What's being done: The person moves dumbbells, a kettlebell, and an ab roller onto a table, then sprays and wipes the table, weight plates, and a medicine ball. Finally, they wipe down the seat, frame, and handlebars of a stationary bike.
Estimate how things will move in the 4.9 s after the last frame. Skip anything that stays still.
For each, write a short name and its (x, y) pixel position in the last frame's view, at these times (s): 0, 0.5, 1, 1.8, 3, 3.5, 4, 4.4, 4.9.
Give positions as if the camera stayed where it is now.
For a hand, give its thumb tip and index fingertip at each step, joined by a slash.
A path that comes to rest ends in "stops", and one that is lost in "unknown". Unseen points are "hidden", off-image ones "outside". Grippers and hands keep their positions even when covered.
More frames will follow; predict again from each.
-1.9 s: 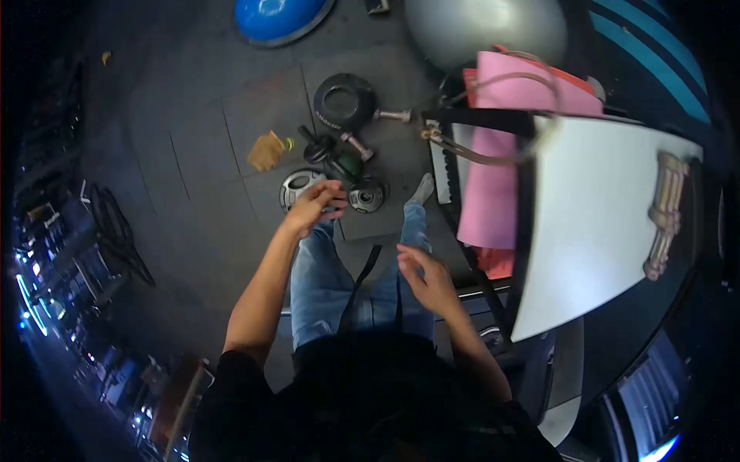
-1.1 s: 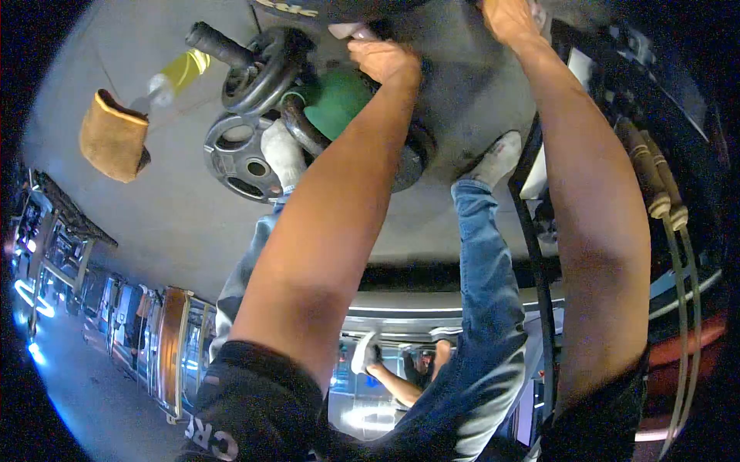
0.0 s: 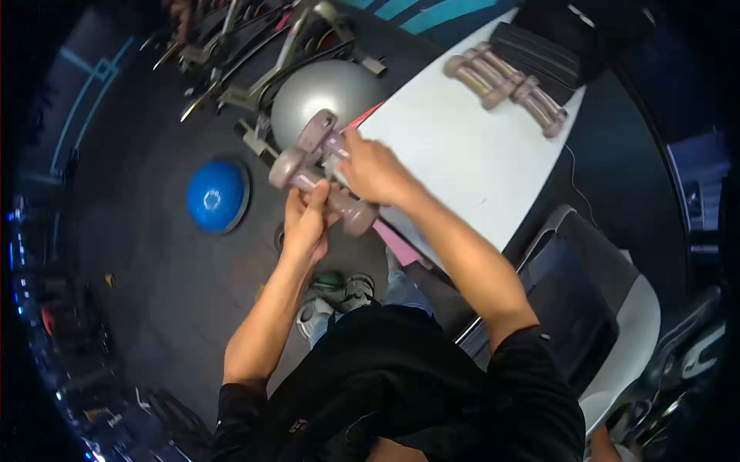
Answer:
pink dumbbell: (321, 191) (507, 159) (513, 146) (520, 141) stops
pink dumbbell: (345, 155) (520, 144) (526, 130) stops
green kettlebell: (328, 283) (328, 283) (328, 283) hidden (326, 282) (331, 284) (357, 315) (403, 292) (459, 116)
black ab roller: (318, 275) (318, 275) (318, 275) (318, 275) (318, 275) (296, 295) (255, 359) (258, 343) (259, 345)
left hand: (324, 181)/(320, 182) (514, 148)/(508, 149) (520, 138)/(502, 139) (289, 260)/(296, 250) (298, 294)/(295, 301) (284, 290)/(280, 289) (242, 359)/(240, 358) (238, 343)/(237, 341) (237, 347)/(235, 345)
right hand: (343, 165)/(353, 146) (513, 144)/(513, 138) (517, 131)/(519, 115) (368, 206)/(368, 189) (320, 287)/(325, 284) (316, 288)/(329, 289) (340, 319)/(362, 321) (407, 313)/(429, 302) (458, 86)/(475, 108)

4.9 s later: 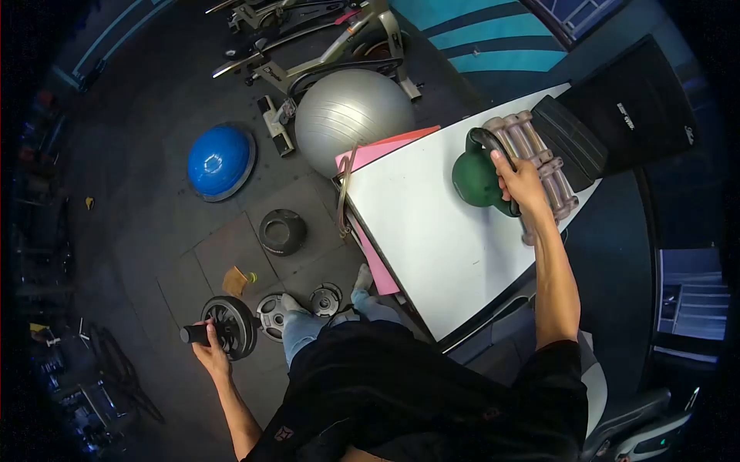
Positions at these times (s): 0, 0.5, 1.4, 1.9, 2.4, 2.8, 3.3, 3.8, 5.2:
black ab roller: (228, 328) (313, 264) (492, 229) (505, 225) (508, 226) (521, 227) stops
tan cleaning cloth: (235, 281) (235, 281) (235, 281) (235, 281) (235, 281) (235, 281) (235, 281) (235, 281) (297, 332)
spray bottle with yellow liquid: (252, 277) (252, 277) (252, 277) (252, 277) (252, 277) (252, 277) hidden hidden (215, 317)
left hand: (208, 326)/(205, 322) (258, 255)/(256, 244) (466, 203)/(455, 205) (479, 215)/(455, 200) (452, 204)/(434, 186) (233, 249)/(231, 240) (201, 354)/(203, 352) (238, 359)/(239, 357) (217, 320)/(209, 306)
right hand: (494, 152)/(501, 176) (500, 139)/(502, 157) (508, 263)/(515, 245) (513, 253)/(522, 238) (516, 261)/(534, 240) (530, 235)/(551, 218) (257, 303)/(260, 281) (260, 318)/(266, 309) (304, 340)/(313, 337)

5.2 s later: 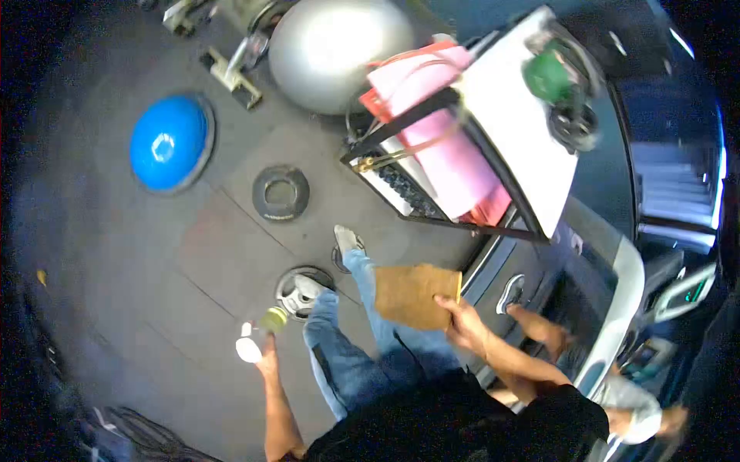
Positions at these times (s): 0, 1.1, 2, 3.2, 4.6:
tan cleaning cloth: (416, 296) (539, 129) (547, 148) (531, 114) (524, 255)
spray bottle with yellow liquid: (261, 331) (318, 263) (638, 120) (179, 313) (238, 324)
left hand: (270, 335)/(250, 323) (328, 267)/(279, 227) (630, 153)/(619, 122) (195, 300)/(179, 255) (231, 298)/(221, 277)
right hand: (438, 299)/(432, 292) (529, 147)/(544, 131) (533, 160)/(547, 149) (509, 127)/(519, 102) (542, 260)/(539, 249)

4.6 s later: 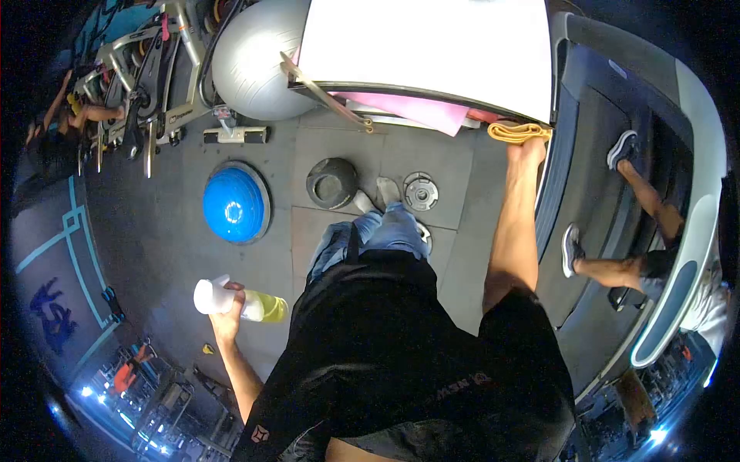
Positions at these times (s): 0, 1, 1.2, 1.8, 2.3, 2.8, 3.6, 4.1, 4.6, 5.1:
tan cleaning cloth: (518, 132) (410, 215) (411, 282) (269, 315) (297, 263) (399, 223) (401, 213) stops
spray bottle with yellow liquid: (239, 303) (230, 319) (224, 307) (255, 320) (298, 286) (401, 243) (400, 227) (403, 230) stops
small weight plate: (420, 191) (420, 191) (420, 191) (420, 191) (420, 191) (420, 188) (411, 184) (414, 185) (412, 186) (434, 150)
left hand: (239, 293)/(233, 286) (231, 313)/(227, 309) (229, 303)/(225, 296) (259, 322)/(259, 312) (304, 288)/(296, 278) (406, 241)/(399, 233) (405, 226)/(402, 220) (407, 230)/(404, 222) stops
right hand: (546, 128)/(537, 115) (422, 212)/(421, 203) (426, 281)/(424, 271) (258, 308)/(258, 297) (415, 251)/(423, 236) (432, 192)/(440, 174) (417, 185)/(418, 164) (416, 184)/(427, 168) (415, 187)/(424, 171) (436, 150)/(441, 133)

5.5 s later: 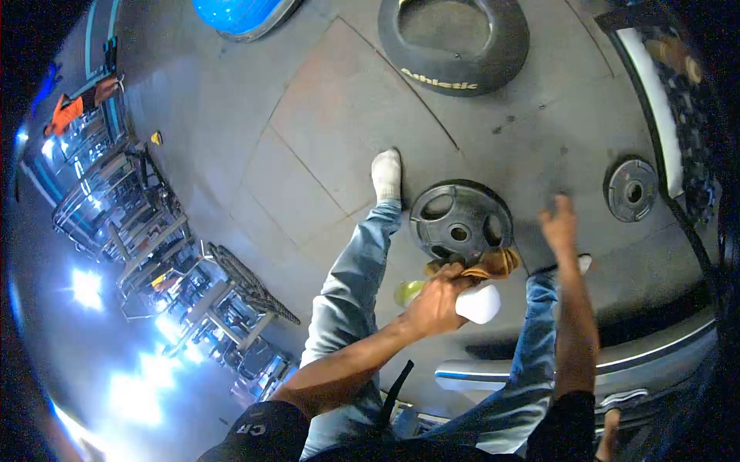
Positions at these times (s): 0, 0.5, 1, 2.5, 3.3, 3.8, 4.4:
tan cleaning cloth: (486, 266) (475, 267) (473, 257) (186, 226) (172, 261) (119, 203) (130, 242)
spray bottle with yellow liquid: (451, 299) (442, 300) (438, 292) (193, 277) (177, 286) (115, 223) (135, 273)
large weight plate: (460, 226) (459, 226) (506, 193) (555, 140) stops
left hand: (466, 309)/(473, 279) (458, 305)/(464, 280) (451, 303)/(459, 273) (199, 300)/(194, 262) (171, 277)/(170, 268) (116, 222)/(117, 208) (131, 264)/(134, 254)
right hand: (545, 212)/(558, 197) (499, 204)/(503, 197) (542, 187)/(550, 163) (178, 456)/(185, 433) unknown

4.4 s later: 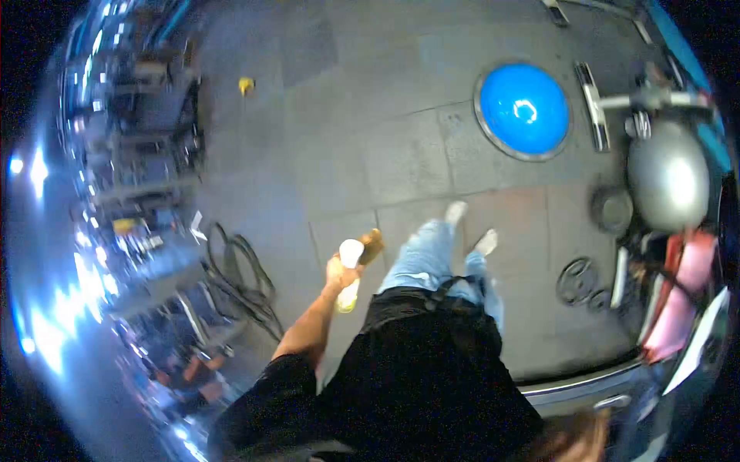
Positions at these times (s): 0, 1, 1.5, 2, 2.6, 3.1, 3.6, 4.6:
tan cleaning cloth: (369, 246) (218, 172) (226, 100) (242, 115) (245, 114) (226, 63) (303, 1) (557, 101)
spray bottle with yellow liquid: (349, 275) (216, 189) (220, 116) (235, 126) (234, 122) (211, 73) (280, 13) (523, 98)
yellow kettlebell: (245, 85) (245, 85) (245, 85) (244, 90) (253, 77) (228, 135) (242, 188) (519, 349)
left hand: (362, 267)/(352, 255) (220, 185)/(217, 184) (222, 111)/(224, 107) (231, 113)/(235, 111) (234, 124)/(239, 118) (214, 74)/(218, 69) (289, 13)/(294, 5) (542, 109)/(539, 92)
right hand: (567, 450)/(534, 433) (382, 89)/(385, 94) (235, 89)/(238, 88) (256, 98)/(257, 96) (262, 81)/(270, 89) (267, 150)/(258, 155) (262, 207)/(255, 191) (513, 356)/(491, 345)

